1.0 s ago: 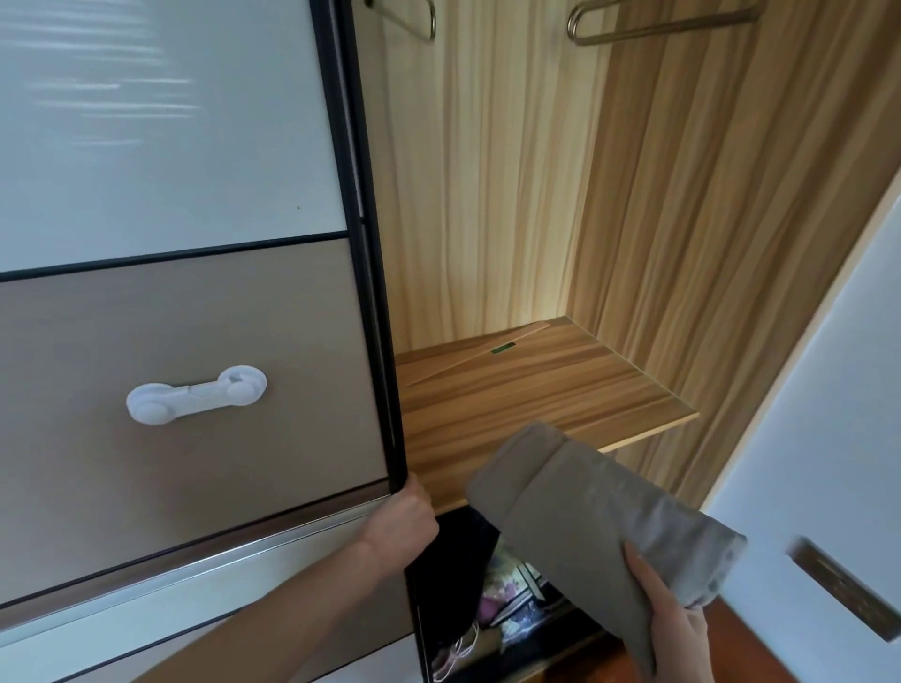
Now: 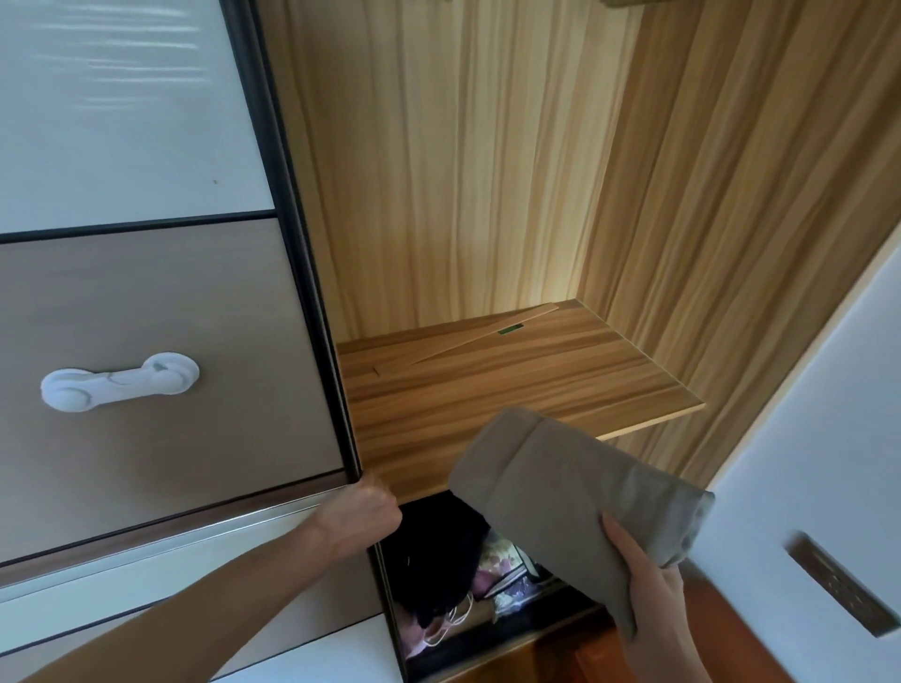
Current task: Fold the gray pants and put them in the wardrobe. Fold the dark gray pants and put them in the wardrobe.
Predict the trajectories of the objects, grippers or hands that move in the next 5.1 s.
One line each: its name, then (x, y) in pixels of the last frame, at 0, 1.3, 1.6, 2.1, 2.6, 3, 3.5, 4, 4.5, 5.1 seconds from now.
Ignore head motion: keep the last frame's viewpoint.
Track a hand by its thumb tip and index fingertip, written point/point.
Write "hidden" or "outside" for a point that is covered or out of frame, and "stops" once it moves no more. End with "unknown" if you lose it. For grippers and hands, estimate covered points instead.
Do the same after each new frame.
folded gray pants: hidden (537, 411) (524, 395) (515, 405) (519, 399) (516, 398) (516, 398) (516, 398) hidden hidden

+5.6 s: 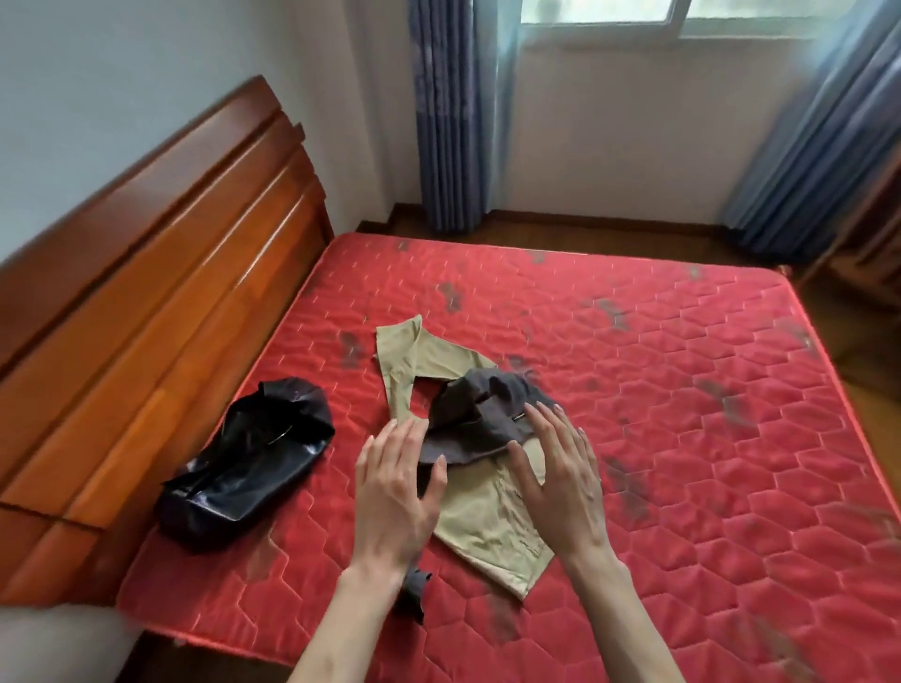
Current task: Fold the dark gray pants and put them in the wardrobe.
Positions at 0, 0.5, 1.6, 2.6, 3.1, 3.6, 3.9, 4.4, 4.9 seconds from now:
dark gray pants: (472, 423) (472, 423) (482, 430) (503, 446) (589, 423) (697, 414) (667, 394) (670, 364) (729, 254)
left hand: (438, 457)/(423, 423) (472, 386)/(467, 365) (483, 391)/(482, 378) (489, 455)/(495, 457) (569, 364)/(580, 350) (632, 276)/(642, 326) (572, 260)/(561, 281) (530, 244)/(551, 228) (557, 54)/(562, 41)
right hand: (515, 446)/(529, 405) (530, 389)/(546, 367) (532, 406)/(550, 404) (554, 427)/(553, 423) (655, 377)/(660, 360) (873, 288)/(845, 297) (863, 293)/(852, 306) outside outside

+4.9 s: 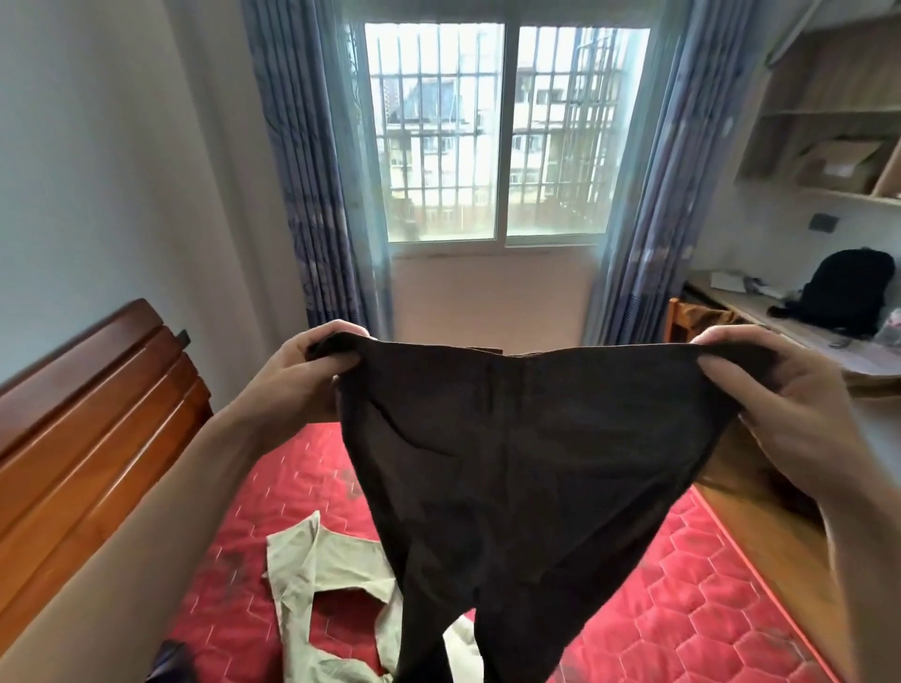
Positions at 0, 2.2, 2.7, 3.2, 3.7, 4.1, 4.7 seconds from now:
dark gray pants: (521, 500) (505, 472) (474, 463) (498, 475) (501, 500) (537, 402) (639, 460)
left hand: (371, 360)/(374, 351) (470, 307)/(454, 311) (433, 311)/(420, 308) (459, 345)/(463, 331) (457, 352)/(465, 344) (502, 273)/(510, 265) (609, 454)/(617, 450)

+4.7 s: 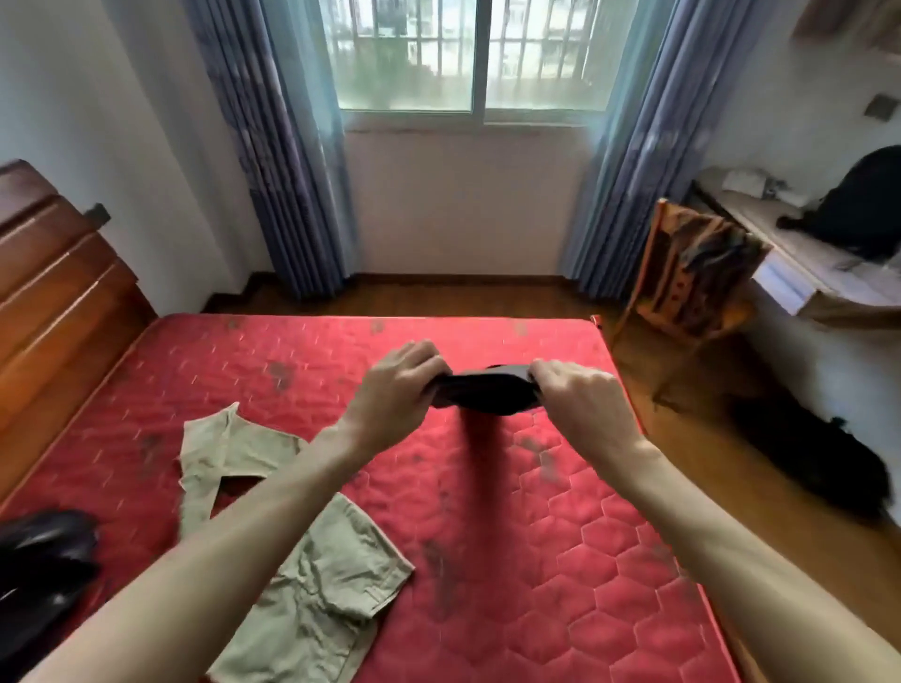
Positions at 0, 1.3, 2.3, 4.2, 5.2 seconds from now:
dark gray pants: (489, 390) (491, 586) (491, 586) (489, 626) (489, 615)
left hand: (432, 383)/(440, 379) (481, 665)/(476, 634) outside outside outside/(450, 678)
right hand: (555, 396)/(548, 388) (501, 661)/(504, 632) outside outside outside/(519, 678)

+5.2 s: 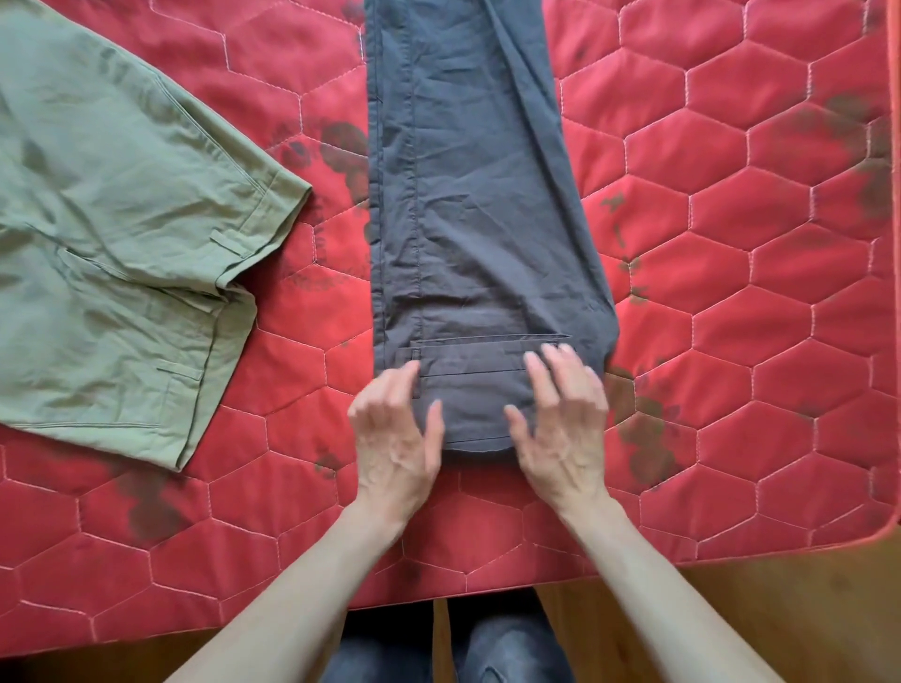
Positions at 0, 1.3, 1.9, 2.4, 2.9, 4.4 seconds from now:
dark gray pants: (481, 253) (483, 252) (482, 231) (484, 218) (482, 195) (453, 178)
left hand: (431, 399)/(406, 361) (394, 418)/(437, 362) (425, 435)/(431, 393) (389, 308)/(388, 327) (388, 303)/(372, 323) (421, 376)/(435, 353)
right hand: (516, 396)/(538, 351) (576, 375)/(528, 359) (549, 415)/(545, 364) (587, 307)/(581, 340) (588, 291)/(585, 309) (570, 386)/(564, 345)

